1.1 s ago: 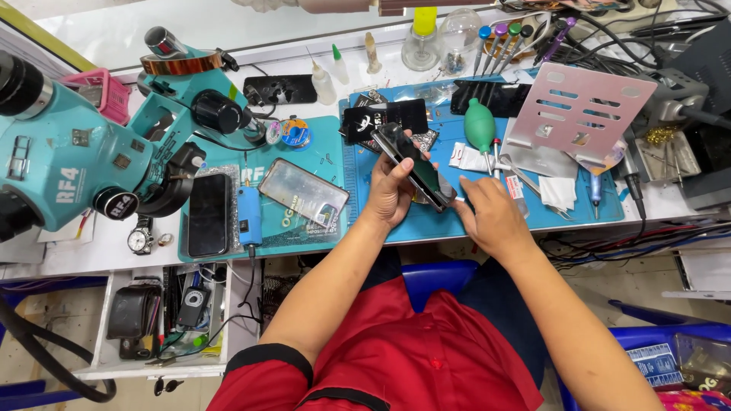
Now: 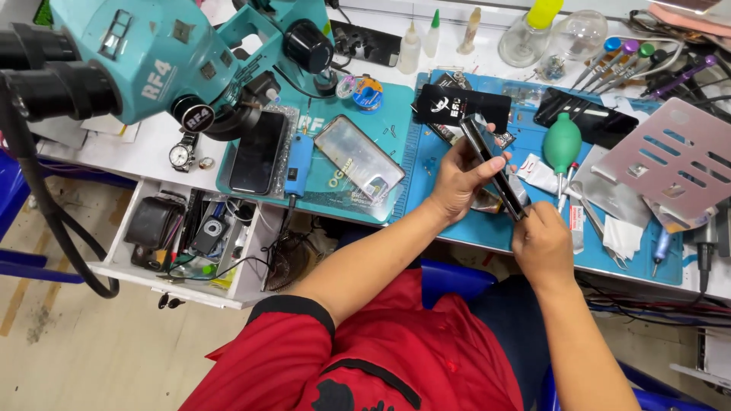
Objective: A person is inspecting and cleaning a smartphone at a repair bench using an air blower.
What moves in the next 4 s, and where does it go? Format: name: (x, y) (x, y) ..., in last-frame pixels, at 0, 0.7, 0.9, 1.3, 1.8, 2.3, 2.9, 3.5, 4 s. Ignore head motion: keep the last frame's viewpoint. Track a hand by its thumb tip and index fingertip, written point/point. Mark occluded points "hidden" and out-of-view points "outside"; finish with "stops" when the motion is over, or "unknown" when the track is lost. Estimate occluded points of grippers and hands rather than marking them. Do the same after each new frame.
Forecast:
left hand: (503, 159)/(493, 127) (491, 150)/(487, 135) (495, 151)/(490, 132) (492, 149)/(486, 137) (504, 146)/(499, 132) (492, 140)/(496, 126) (492, 139)/(498, 123) (493, 139)/(499, 122) (502, 148)/(504, 127)
right hand: (527, 215)/(525, 228) (505, 210)/(517, 225) (508, 215)/(512, 224) (507, 209)/(521, 225) (503, 213)/(510, 212) (507, 211)/(512, 219) (501, 212)/(514, 217) (503, 217)/(514, 218) (502, 225)/(522, 239)

